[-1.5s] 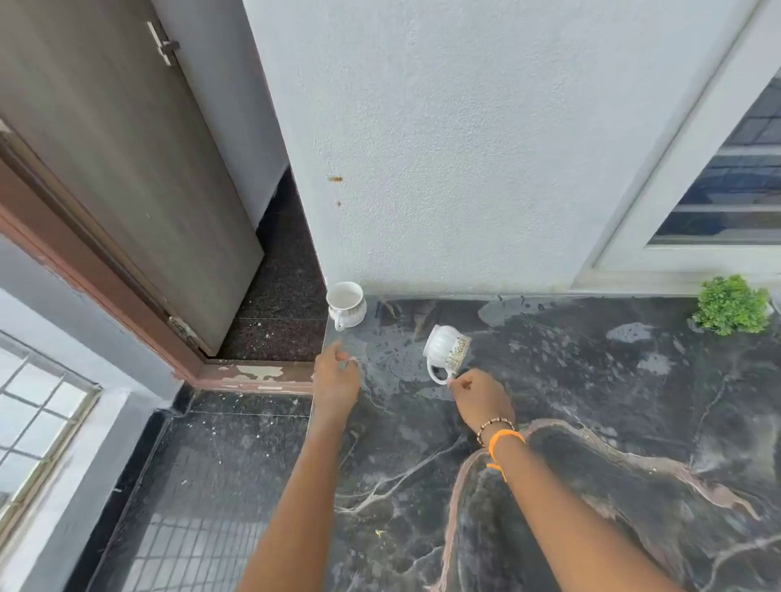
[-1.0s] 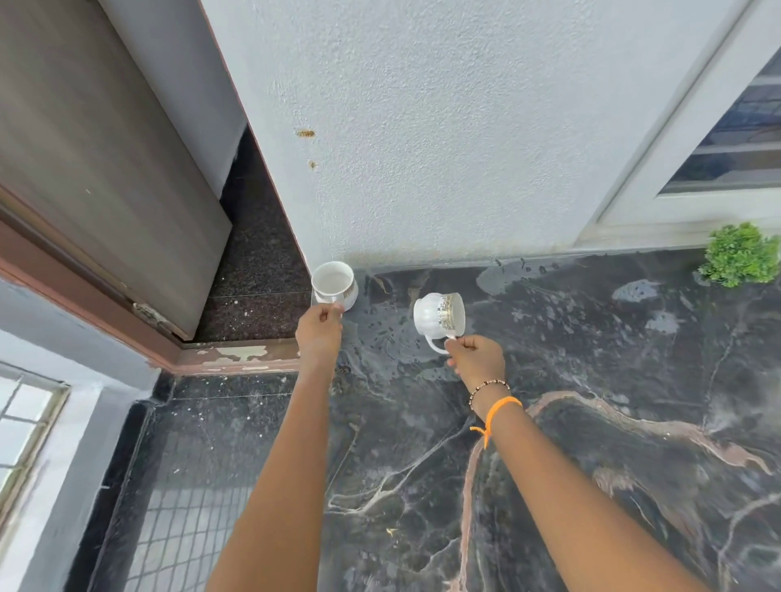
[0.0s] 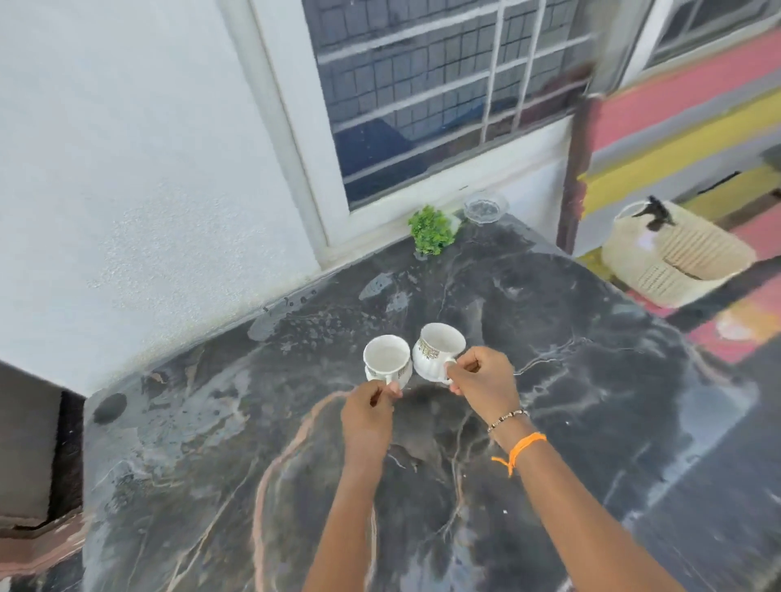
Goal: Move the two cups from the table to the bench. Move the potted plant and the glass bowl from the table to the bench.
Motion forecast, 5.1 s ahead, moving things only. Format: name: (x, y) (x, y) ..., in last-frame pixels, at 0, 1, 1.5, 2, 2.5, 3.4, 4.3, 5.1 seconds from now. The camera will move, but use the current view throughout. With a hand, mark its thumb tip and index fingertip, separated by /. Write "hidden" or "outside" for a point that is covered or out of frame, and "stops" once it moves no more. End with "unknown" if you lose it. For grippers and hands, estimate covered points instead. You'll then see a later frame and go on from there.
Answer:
white teacup: (388, 361) outside (756, 307) (721, 329) stops
white teacup: (438, 352) outside outside (749, 323) stops
small green potted plant: (433, 231) (433, 231) (433, 231) (433, 231) (433, 231) (433, 231) (428, 221) (448, 206)
clear glass bowl: (484, 209) (484, 209) (484, 209) (484, 209) (484, 209) (484, 209) (484, 214) (487, 231)
left hand: (393, 384)/(395, 408) (763, 306)/outside (759, 328)/(766, 335) (733, 345)/(726, 351) (735, 318)/(731, 315) (524, 288)/(526, 285) (446, 216)/(444, 232) (467, 219)/(446, 220)
right hand: (452, 369)/(458, 376) outside outside (760, 341)/(769, 346) (759, 310)/(759, 310) (544, 270)/(545, 271) (503, 231)/(485, 221) (502, 226)/(511, 218)

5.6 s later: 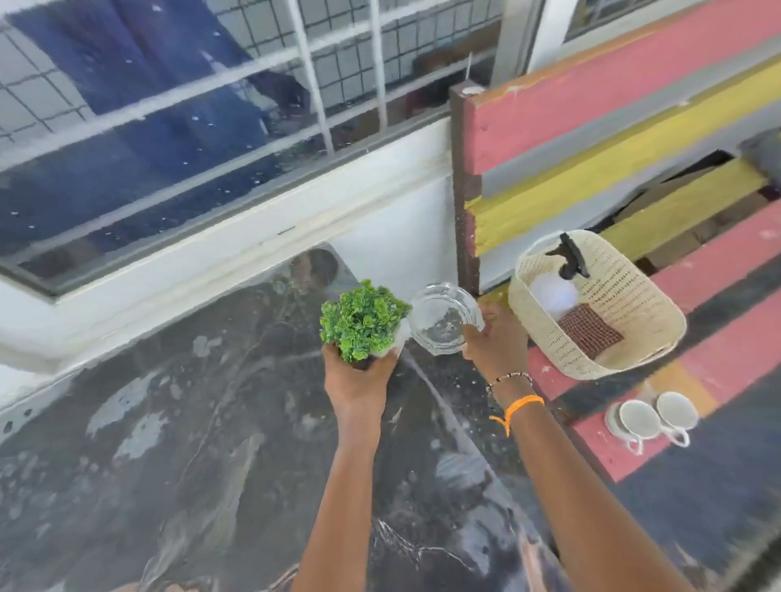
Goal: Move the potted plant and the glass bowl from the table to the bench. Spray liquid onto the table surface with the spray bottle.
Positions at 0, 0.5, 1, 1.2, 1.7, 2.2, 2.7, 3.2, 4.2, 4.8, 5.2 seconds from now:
small green potted plant: (364, 322) (723, 347) (726, 360) (703, 363) (715, 368) (712, 370) (712, 370) (712, 370) (712, 370) hidden hidden
clear glass bowl: (444, 317) (757, 364) (757, 365) (740, 362) (730, 362) (737, 358) (737, 358) (737, 358) hidden hidden hidden
white spray bottle with black trigger: (556, 287) (556, 287) (556, 287) (556, 287) (556, 287) (556, 287) (556, 287) (553, 289) outside outside outside
left hand: (398, 346)/(357, 332) (721, 390)/(688, 356) (728, 386)/(697, 365) (701, 382)/(678, 364) (725, 393)/(695, 369) (737, 382)/(690, 358) (631, 338)/(637, 325) (604, 334)/(611, 317) outside outside outside
right hand: (462, 328)/(472, 316) (774, 384)/(777, 371) (775, 382)/(780, 374) (762, 379)/(763, 366) (756, 382)/(758, 370) (773, 357)/(762, 356) (627, 295)/(616, 296) (572, 283)/(564, 273) outside unknown

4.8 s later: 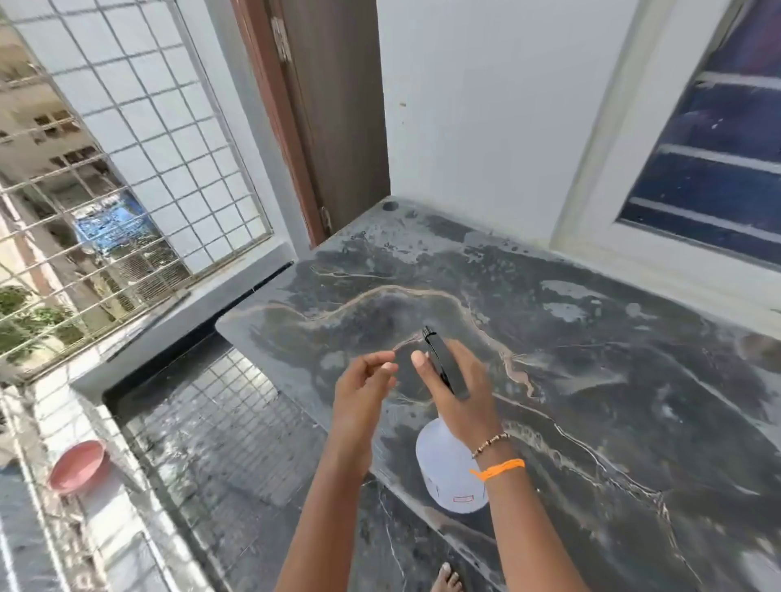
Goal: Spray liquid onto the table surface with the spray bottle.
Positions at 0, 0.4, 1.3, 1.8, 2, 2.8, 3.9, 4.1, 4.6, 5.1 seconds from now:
white spray bottle with black trigger: (450, 449) (407, 372) (422, 311) (494, 358) (535, 391) (564, 457) (286, 450) (314, 501) outside outside
left hand: (394, 367)/(400, 357) (368, 294)/(373, 289) (383, 286)/(400, 282) (443, 323)/(461, 319) (479, 359)/(498, 340) (513, 415)/(498, 355) (258, 400)/(272, 358) (286, 449)/(311, 392) (321, 544)/(368, 471) outside
right hand: (414, 350)/(428, 371) (402, 275)/(398, 294) (447, 250)/(441, 253) (539, 301)/(534, 300) (579, 330)/(577, 328) (611, 381)/(610, 383) (283, 364)/(276, 374) (328, 400)/(316, 412) (419, 502)/(405, 508) outside

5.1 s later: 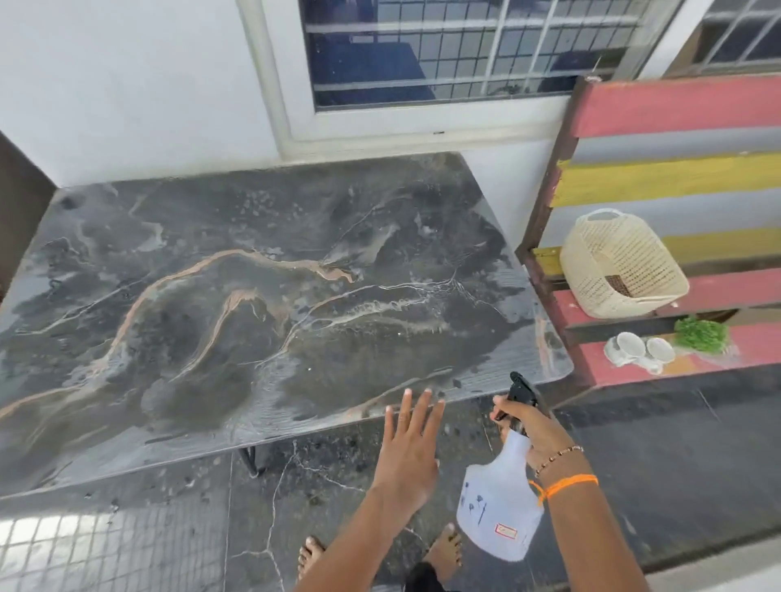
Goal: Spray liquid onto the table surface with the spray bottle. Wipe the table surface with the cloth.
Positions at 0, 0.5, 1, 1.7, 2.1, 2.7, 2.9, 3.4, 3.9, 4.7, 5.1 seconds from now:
white spray bottle with black trigger: (503, 493) (586, 457) (596, 364) (647, 254) (616, 237) (600, 249) (600, 249) (600, 249) (600, 249) hidden hidden
red checkered cloth: (617, 286) (617, 286) (617, 286) (617, 286) (617, 286) (617, 286) (606, 287) (634, 253) (578, 240) (277, 409) (133, 361)
left hand: (434, 446)/(438, 389) (515, 412)/(516, 359) (543, 340)/(531, 300) (627, 249)/(634, 234) (626, 239)/(629, 229) (612, 242)/(611, 233) (613, 240)/(611, 232) (622, 248)/(616, 237) (549, 256)/(558, 242) (223, 422)/(252, 413) (136, 347)/(144, 349)
right hand: (493, 400)/(498, 405) (558, 363)/(567, 371) (554, 288)/(559, 292) (653, 208)/(657, 227) (630, 224)/(630, 220) (629, 270)/(620, 259) (621, 285)/(619, 275) (621, 253)/(633, 252) (563, 224)/(573, 218) (269, 368)/(290, 372) (146, 338)/(119, 348)

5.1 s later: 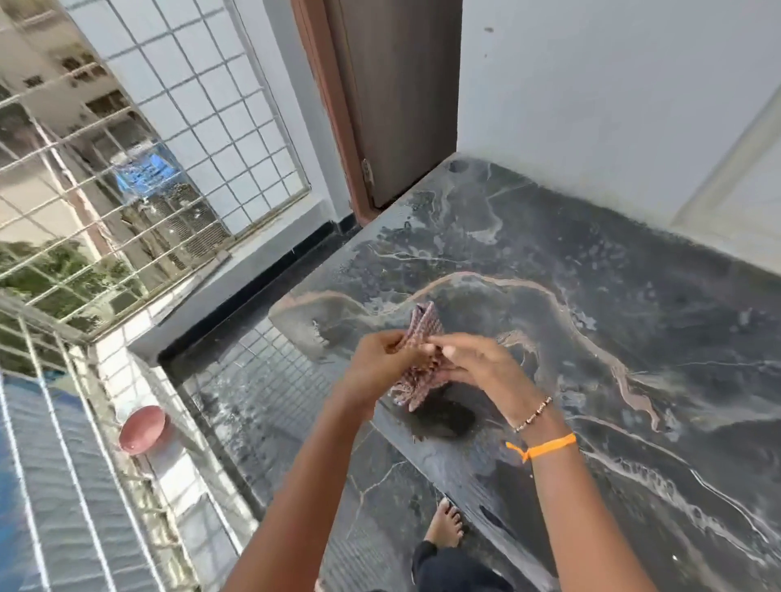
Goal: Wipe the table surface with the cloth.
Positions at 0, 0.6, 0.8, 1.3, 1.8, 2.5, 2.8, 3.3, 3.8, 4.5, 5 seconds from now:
red checkered cloth: (421, 360) (414, 285) (415, 257) (381, 254) (455, 216) (439, 193) (462, 220) (467, 173) (447, 171) (533, 193) (479, 204)
left hand: (430, 348)/(433, 351) (397, 249)/(403, 242) (385, 235)/(388, 226) (332, 254)/(349, 230) (366, 243)/(369, 215) (385, 229)/(387, 206) (373, 226)/(389, 203) (414, 219)/(408, 189) (408, 246)/(406, 218) (418, 240)/(410, 192) (420, 243)/(418, 201)
right hand: (441, 347)/(420, 339) (426, 272)/(427, 273) (454, 259)/(463, 249) (372, 260)/(384, 241) (452, 222)/(473, 214) (428, 195)/(439, 180) (454, 224)/(483, 222) (457, 176)/(466, 158) (428, 171)/(436, 156) (530, 197)/(549, 182) (461, 202)/(480, 193)

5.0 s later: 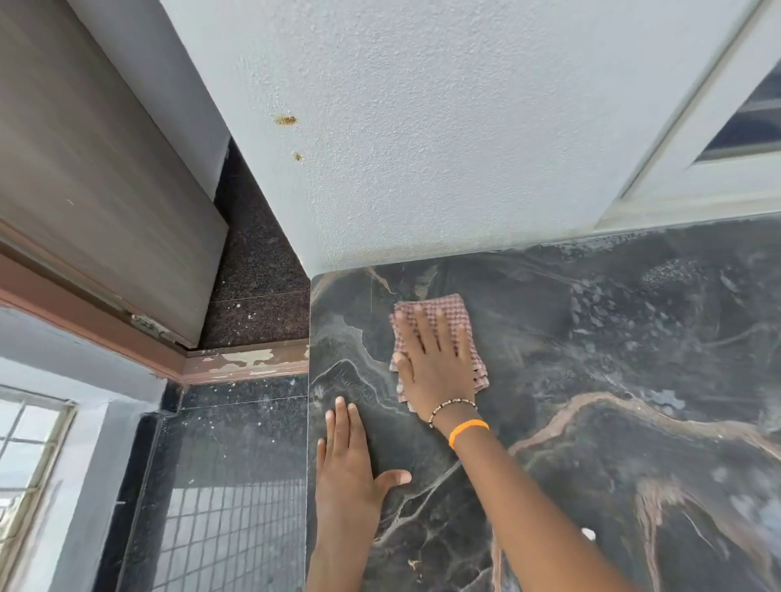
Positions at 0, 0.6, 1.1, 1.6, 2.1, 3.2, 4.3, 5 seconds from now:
red checkered cloth: (437, 347) (633, 433) (461, 461) outside (582, 383) (686, 295) (711, 279) (676, 265)
left hand: (408, 457)/(343, 394) (460, 544)/(399, 453) (462, 550)/(399, 465) (634, 528)/(550, 440) (637, 505)/(554, 425) (635, 446)/(556, 367) (638, 443)/(555, 368) (701, 458)/(609, 367)
right hand: (405, 355)/(405, 318) (591, 426)/(595, 376) (435, 496)/(422, 443) (741, 437)/(719, 384) (572, 409)/(536, 375) (649, 290)/(657, 255) (675, 271)/(685, 242) (651, 262)/(643, 235)

